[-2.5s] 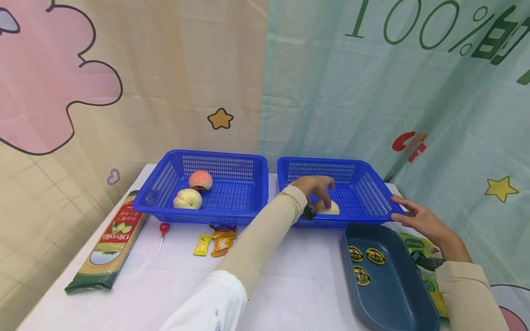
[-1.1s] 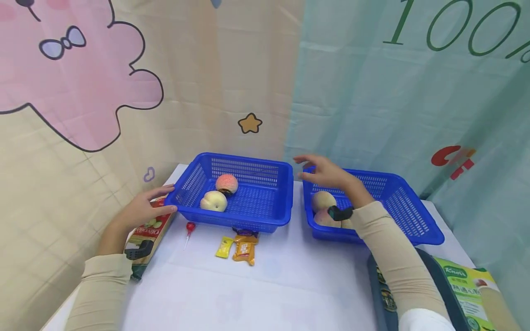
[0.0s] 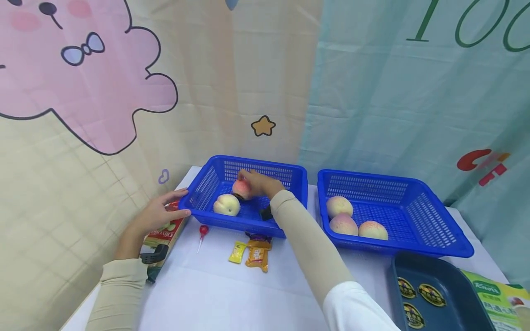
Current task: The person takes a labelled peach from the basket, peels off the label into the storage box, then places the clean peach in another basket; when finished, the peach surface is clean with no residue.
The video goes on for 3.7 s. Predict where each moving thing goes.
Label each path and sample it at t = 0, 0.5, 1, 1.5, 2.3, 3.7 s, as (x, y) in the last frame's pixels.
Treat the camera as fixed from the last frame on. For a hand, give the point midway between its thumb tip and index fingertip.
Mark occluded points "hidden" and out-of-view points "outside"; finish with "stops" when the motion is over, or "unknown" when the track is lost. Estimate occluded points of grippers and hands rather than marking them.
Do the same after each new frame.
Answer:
pink and cream peach: (242, 189) (248, 188) (280, 200) (325, 296) (331, 285) (333, 282)
black and gold oval label: (238, 197) (242, 193) (272, 204) (317, 300) (330, 281) (339, 281)
left hand: (185, 202) (185, 202) (186, 202) (186, 202) (196, 200) (335, 284)
right hand: (238, 188) (243, 187) (279, 200) (323, 292) (331, 276) (347, 278)

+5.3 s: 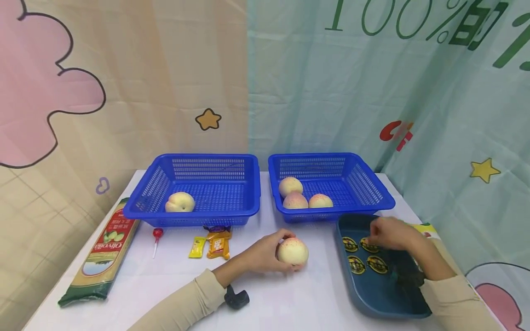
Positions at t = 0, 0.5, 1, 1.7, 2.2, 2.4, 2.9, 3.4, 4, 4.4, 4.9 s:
pink and cream peach: (292, 254) (292, 254) (303, 224) (324, 160) (322, 177) (316, 187) stops
left hand: (294, 255) (294, 256) (303, 225) (326, 160) (322, 178) (317, 185) (311, 177) (216, 180) (131, 211) stops

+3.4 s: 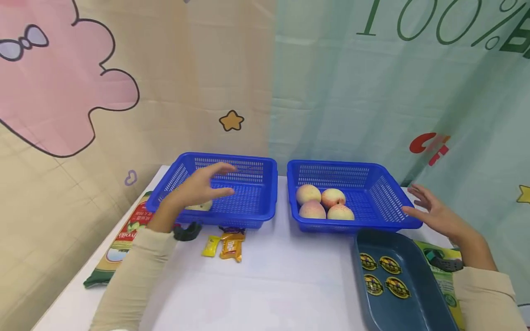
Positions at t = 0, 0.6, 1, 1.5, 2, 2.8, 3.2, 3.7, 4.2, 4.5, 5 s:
pale yellow peach: (201, 205) (201, 205) (201, 205) (201, 205) (208, 201) (224, 206) (231, 186) (286, 218) (289, 255) (291, 257) (299, 260)
black and gold oval label: hidden hidden hidden hidden hidden hidden hidden (274, 214) (280, 246) (287, 247) (302, 252)
left hand: (232, 181) (152, 204) stops
right hand: (405, 196) (276, 172) (218, 179) (190, 196) (204, 203) (222, 208) (228, 188) (278, 219) (284, 255) (287, 258) (299, 261)

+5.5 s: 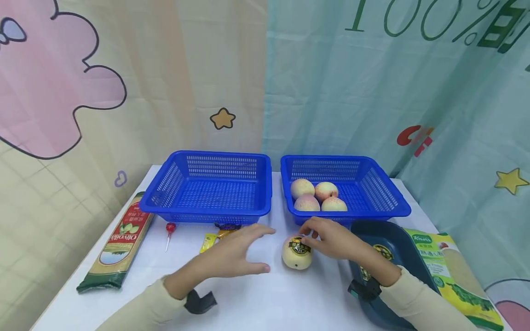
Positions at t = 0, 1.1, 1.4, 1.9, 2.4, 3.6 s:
pale yellow peach: (296, 254) (298, 253) (298, 252) (298, 252) (298, 253) (353, 202)
black and gold oval label: (299, 246) (355, 229) (373, 270) (374, 293) stops
left hand: (268, 248) (297, 252) (297, 250) (297, 251) (296, 251) (348, 206)
right hand: (299, 241) (358, 226) (376, 262) (371, 289) unknown

